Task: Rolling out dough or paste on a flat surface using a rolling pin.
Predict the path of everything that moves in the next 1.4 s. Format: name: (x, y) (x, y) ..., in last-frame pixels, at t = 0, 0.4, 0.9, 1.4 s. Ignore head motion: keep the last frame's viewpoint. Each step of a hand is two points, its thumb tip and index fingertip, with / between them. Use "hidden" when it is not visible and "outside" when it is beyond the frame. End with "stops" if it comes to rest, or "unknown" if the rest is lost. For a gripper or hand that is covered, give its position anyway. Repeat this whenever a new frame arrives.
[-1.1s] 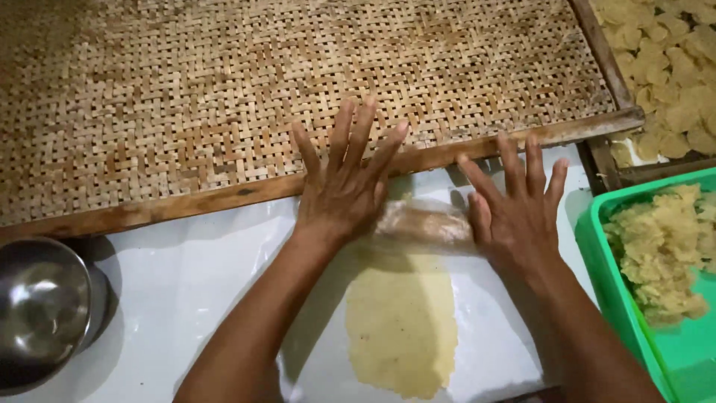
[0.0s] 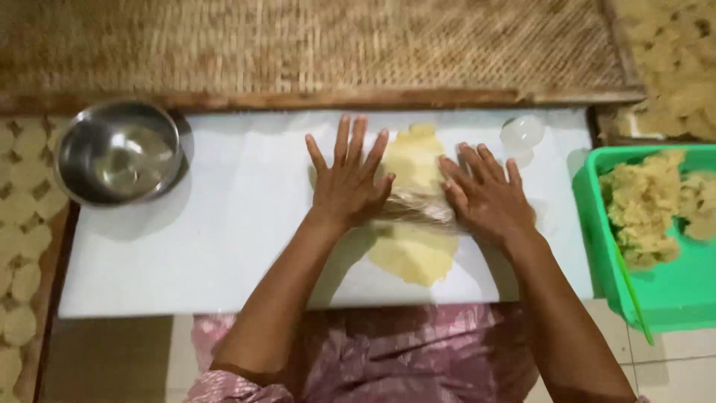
plastic-wrapped wooden rolling pin: (424, 210) (425, 238) (427, 263) (429, 286)
left hand: (388, 176)/(382, 133) (377, 229)/(358, 193) (374, 266)/(360, 233) (372, 304)/(361, 265)
right hand: (448, 184)/(445, 164) (462, 232)/(449, 209) (462, 263)/(450, 234) (451, 303)/(458, 261)

